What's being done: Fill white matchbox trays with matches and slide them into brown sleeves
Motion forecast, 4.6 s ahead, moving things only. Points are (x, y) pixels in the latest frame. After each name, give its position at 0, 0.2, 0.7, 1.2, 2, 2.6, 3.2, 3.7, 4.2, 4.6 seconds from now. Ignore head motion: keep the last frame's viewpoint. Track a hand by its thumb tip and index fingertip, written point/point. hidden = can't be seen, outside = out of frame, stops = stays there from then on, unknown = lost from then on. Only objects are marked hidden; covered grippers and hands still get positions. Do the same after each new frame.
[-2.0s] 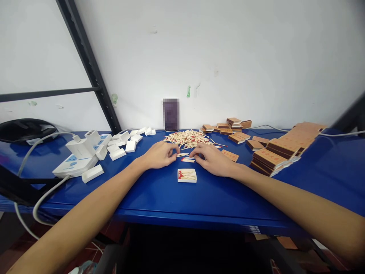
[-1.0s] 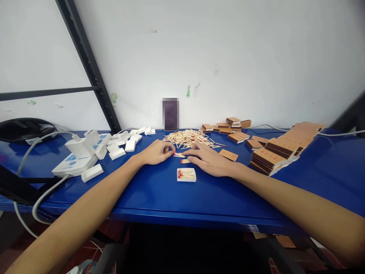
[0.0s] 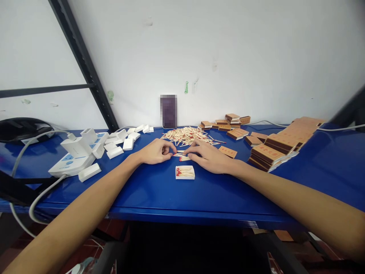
small bunch of matches: (179, 155) (179, 155) (182, 155) (175, 157) (182, 155) (184, 169) hidden hidden hidden hidden
left hand: (171, 156)/(176, 155) (172, 156)/(178, 154) (178, 156)/(178, 156) (168, 159)/(168, 160) (179, 158)/(174, 162) (181, 174)/(178, 173) (177, 154)/(177, 157) (176, 149)/(179, 148) (180, 149)/(180, 151) (180, 159)/(180, 161)
right hand: (189, 154)/(183, 156) (189, 154)/(182, 155) (193, 157)/(190, 154) (193, 163)/(195, 163) (194, 159)/(195, 159) (194, 159)/(196, 159) (197, 162)/(199, 164) (191, 168)/(194, 169) (190, 172)/(184, 163) (189, 177)/(184, 168)

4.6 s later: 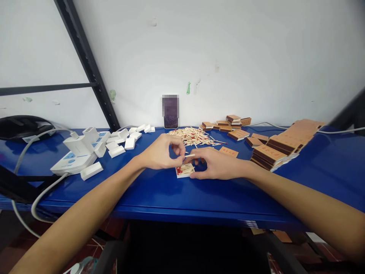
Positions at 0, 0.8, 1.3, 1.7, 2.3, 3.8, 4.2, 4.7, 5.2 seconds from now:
white matchbox tray with matches: (185, 171) (187, 166) (190, 162) (186, 164) (184, 161) (179, 163) (178, 163) (183, 164) (183, 164)
left hand: (182, 159)/(182, 160) (184, 172)/(183, 160) (185, 166)/(181, 161) (186, 165)/(177, 163) (174, 149)/(175, 150) (171, 149)/(174, 151) (176, 149)/(180, 152) (177, 152)/(176, 155) (181, 153)/(179, 157)
right hand: (191, 177)/(185, 168) (192, 170)/(194, 160) (194, 168)/(196, 161) (190, 167)/(189, 165) (189, 167)/(185, 161) (184, 164)/(187, 164) (185, 163)/(184, 163) (210, 150)/(201, 147) (206, 147)/(196, 148)

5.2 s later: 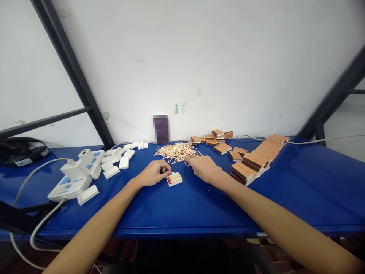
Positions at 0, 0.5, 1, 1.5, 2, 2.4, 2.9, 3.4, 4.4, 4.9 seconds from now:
left hand: (172, 172)/(170, 174) (172, 173)/(172, 175) (172, 173)/(169, 174) (166, 170)/(171, 171) (165, 172)/(171, 172) (166, 168)/(172, 167) (164, 169)/(172, 169) (175, 188)/(171, 181) (167, 173)/(168, 171) (173, 174)/(175, 170)
right hand: (194, 164)/(186, 164) (180, 169)/(180, 172) (173, 170)/(176, 174) (199, 155)/(196, 158) (186, 165)/(188, 167) (179, 161)/(175, 162) (183, 164)/(176, 163) (182, 166)/(176, 163) (175, 170)/(174, 175) (178, 170)/(179, 173)

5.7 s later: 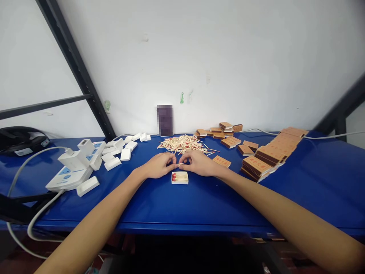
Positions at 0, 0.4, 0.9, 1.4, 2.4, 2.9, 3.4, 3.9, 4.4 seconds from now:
white matchbox tray with matches: (180, 177) (180, 177) (180, 177) (180, 177) (181, 177) (181, 176) (182, 169) (181, 169) hidden
brown matchbox sleeve: (222, 161) (222, 161) (222, 161) (222, 161) (222, 161) (222, 161) (216, 162) (194, 167) (186, 170)
small bunch of matches: (178, 165) (179, 166) (179, 164) (178, 163) (181, 172) hidden hidden hidden hidden
left hand: (179, 165)/(174, 167) (179, 165)/(176, 167) (179, 164)/(175, 167) (178, 164)/(173, 167) (179, 173)/(176, 171) (182, 183)/(177, 173) (180, 173)/(182, 166) (181, 174)/(187, 168) (186, 177)/(188, 155)
right hand: (179, 166)/(180, 167) (180, 166)/(182, 169) (181, 165)/(183, 167) (181, 164)/(183, 167) (187, 175)/(187, 174) (184, 172)/(183, 173) (215, 164)/(214, 160) (193, 173)/(193, 167) (184, 177)/(178, 173)

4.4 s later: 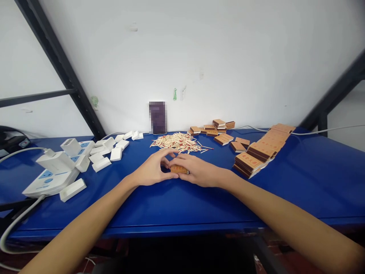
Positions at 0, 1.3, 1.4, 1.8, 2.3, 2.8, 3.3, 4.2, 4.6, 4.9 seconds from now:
brown matchbox sleeve: (179, 169) (248, 157) (247, 157) (255, 156) stops
empty white matchbox tray: (116, 154) (116, 154) (116, 154) (116, 154) (125, 149) (132, 145) (158, 158) (164, 155) (169, 168) (171, 170)
brown matchbox sleeve: (242, 142) hidden hidden hidden (247, 139) (235, 136) (221, 132) (192, 180) stops
brown matchbox sleeve: (237, 147) (237, 147) (237, 147) (237, 147) (237, 147) (235, 147) (223, 146) stops
left hand: (179, 176)/(181, 153) (171, 156)/(175, 155) (170, 156)/(174, 155) (153, 144)/(153, 141) (135, 146)/(133, 141) (135, 148)/(139, 141) (157, 162)/(166, 151) (166, 152)/(166, 150) (171, 170)/(169, 165) (171, 167)/(170, 167)
right hand: (177, 176)/(171, 172) (240, 162)/(237, 157) (241, 162)/(237, 156) (238, 138)/(231, 129) (233, 143)/(232, 141) (232, 146)/(227, 138) (218, 141)/(216, 132) (186, 135)/(187, 135) (178, 146)/(177, 137) (175, 143)/(173, 140)

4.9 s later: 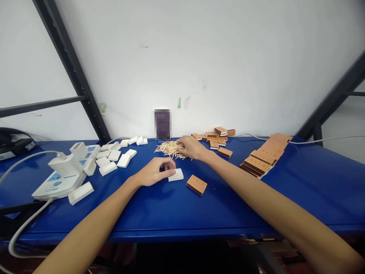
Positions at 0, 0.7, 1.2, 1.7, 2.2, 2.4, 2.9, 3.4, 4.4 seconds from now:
left hand: (177, 172)/(175, 172) (170, 163)/(169, 167) (171, 172)/(171, 167) (175, 169)/(176, 167) (176, 169)/(176, 161) (176, 169)/(176, 164) (177, 169)/(178, 163) (177, 169)/(178, 163) (177, 170)/(176, 159)
right hand: (179, 148)/(176, 146) (178, 160)/(173, 156) (189, 184)/(190, 178) (189, 165)/(187, 163) (187, 165)/(185, 163) (187, 164)/(188, 166) (188, 163)/(179, 160) (187, 165)/(179, 166) (188, 166)/(180, 168)

